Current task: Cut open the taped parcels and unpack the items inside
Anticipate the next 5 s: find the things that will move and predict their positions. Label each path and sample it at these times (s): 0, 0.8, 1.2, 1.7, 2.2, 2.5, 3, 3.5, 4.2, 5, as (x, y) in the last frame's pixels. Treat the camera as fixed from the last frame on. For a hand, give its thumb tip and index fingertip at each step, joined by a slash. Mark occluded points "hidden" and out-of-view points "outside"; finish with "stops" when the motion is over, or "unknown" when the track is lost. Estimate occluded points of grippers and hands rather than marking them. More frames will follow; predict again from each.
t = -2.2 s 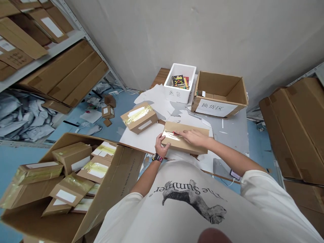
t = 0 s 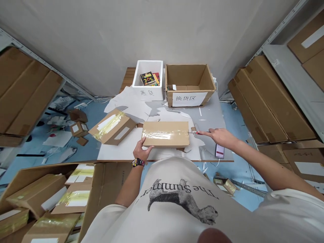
red and black utility knife: (200, 133) (198, 132) (195, 137) (205, 131) (198, 133) (200, 134) (198, 132) (198, 134) (215, 130) (134, 134)
left hand: (153, 144)/(145, 138) (171, 131)/(170, 121) (169, 130)/(170, 123) (169, 130)/(170, 123) (178, 144)/(179, 132) (181, 145)/(180, 132) (180, 146)/(181, 133) (179, 147)/(183, 134) (184, 141)/(186, 126) (131, 136)/(136, 134)
right hand: (214, 135)/(199, 131) (202, 139)/(200, 130) (199, 143)/(194, 136) (208, 139)/(206, 131) (202, 136)/(198, 132) (204, 137)/(200, 133) (201, 133)/(196, 130) (200, 134)/(195, 132) (215, 132)/(215, 129) (150, 133)/(156, 132)

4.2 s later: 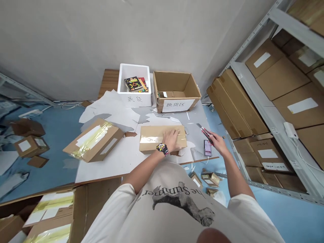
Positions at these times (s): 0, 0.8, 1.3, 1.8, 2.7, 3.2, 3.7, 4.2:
red and black utility knife: (206, 133) (128, 146) (128, 148) (128, 151) (111, 158) (128, 160) (132, 153) (134, 146)
left hand: (181, 146)/(181, 132) (127, 149)/(130, 145) (129, 148)/(133, 145) (130, 151)/(134, 150) (107, 160)/(114, 154) (126, 164)/(129, 154) (131, 157)/(133, 148) (132, 152)/(134, 143)
right hand: (207, 135)/(205, 132) (146, 143)/(152, 141) (147, 146)/(153, 142) (148, 146)/(154, 143) (155, 143)/(153, 138) (153, 141)/(151, 133) (153, 141)/(150, 135) (153, 137)/(150, 132)

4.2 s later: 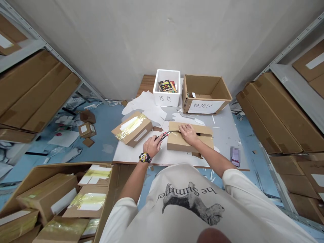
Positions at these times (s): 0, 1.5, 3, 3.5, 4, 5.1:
long brown cardboard parcel: (190, 138) (189, 140) (188, 125) (185, 133) (185, 142) (187, 135)
red and black utility knife: (163, 137) (164, 134) (154, 146) (154, 146) (154, 146) (186, 126)
left hand: (160, 142)/(162, 135) (163, 138)/(166, 132) (171, 138)/(169, 129) (171, 137)/(168, 136) (165, 152)/(165, 145) (169, 134)/(164, 123)
right hand: (180, 132)/(177, 128) (182, 130)/(181, 132) (207, 138)/(206, 132) (198, 140)/(200, 137) (202, 150)/(200, 151) (183, 126)/(182, 121)

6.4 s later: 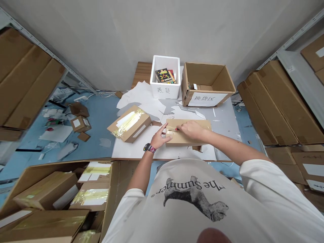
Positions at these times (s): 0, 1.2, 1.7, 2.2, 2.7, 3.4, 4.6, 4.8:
red and black utility knife: (180, 128) (216, 133) (215, 135) (223, 135) (207, 135) (216, 126) (208, 127) (214, 135)
left hand: (171, 138)/(167, 122) (170, 136)/(165, 123) (176, 133)/(167, 121) (181, 131)/(176, 117) (195, 126)/(195, 118) (195, 130)/(196, 121) (200, 141)/(203, 128) (200, 141)/(204, 127)
right hand: (183, 130)/(180, 130) (227, 132)/(219, 131) (230, 133)/(221, 131) (233, 136)/(225, 130) (219, 138)/(214, 131) (226, 127)/(220, 124) (217, 126)/(219, 130) (222, 134)/(225, 136)

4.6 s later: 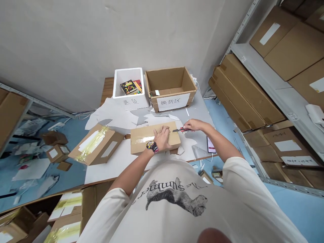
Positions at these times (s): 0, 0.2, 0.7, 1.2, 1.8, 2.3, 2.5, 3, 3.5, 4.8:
long brown cardboard parcel: (155, 138) (156, 138) (153, 139) (158, 141) (154, 141) (158, 140) (160, 140) (158, 141) (157, 137) (157, 145)
red and black utility knife: (183, 129) (188, 136) (161, 130) (112, 148) (118, 157) (101, 154) (117, 155) (120, 147) (113, 153) hidden
left hand: (170, 147)/(172, 133) (171, 146)/(172, 132) (165, 138)/(161, 126) (115, 150)/(121, 145) (120, 159)/(129, 157) (107, 155)/(113, 147) (120, 158)/(125, 150) (119, 153)/(122, 145) (125, 143)/(130, 140) (138, 157)/(135, 136)
right hand: (183, 129)/(187, 131) (186, 135)/(192, 137) (169, 136)/(165, 130) (146, 155)/(144, 142) (143, 147)/(144, 144) (147, 144)/(147, 128) (145, 140)/(145, 129) (143, 140)/(144, 133) (158, 144)/(159, 133) (175, 147)/(171, 130)

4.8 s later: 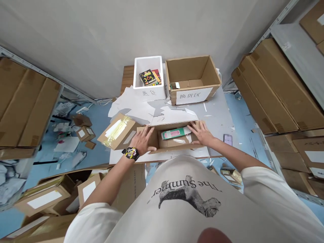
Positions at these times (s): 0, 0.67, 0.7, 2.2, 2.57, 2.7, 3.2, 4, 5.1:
long brown cardboard parcel: (174, 138) (175, 131) (175, 131) (176, 116) stops
green and white product carton: (175, 133) (174, 133) (175, 133) (179, 146) (178, 143) (178, 142) (177, 140) (175, 140) (179, 140)
left hand: (156, 148)/(153, 127) (162, 144)/(154, 124) (162, 143)/(154, 124) (157, 114)/(158, 109) (161, 136)/(164, 132) (167, 141)/(169, 134) (178, 145)/(180, 135) (178, 144)/(178, 133) (176, 146)/(178, 131)
right hand: (191, 142)/(188, 125) (177, 140)/(172, 133) (176, 139)/(170, 132) (191, 144)/(179, 134) unknown

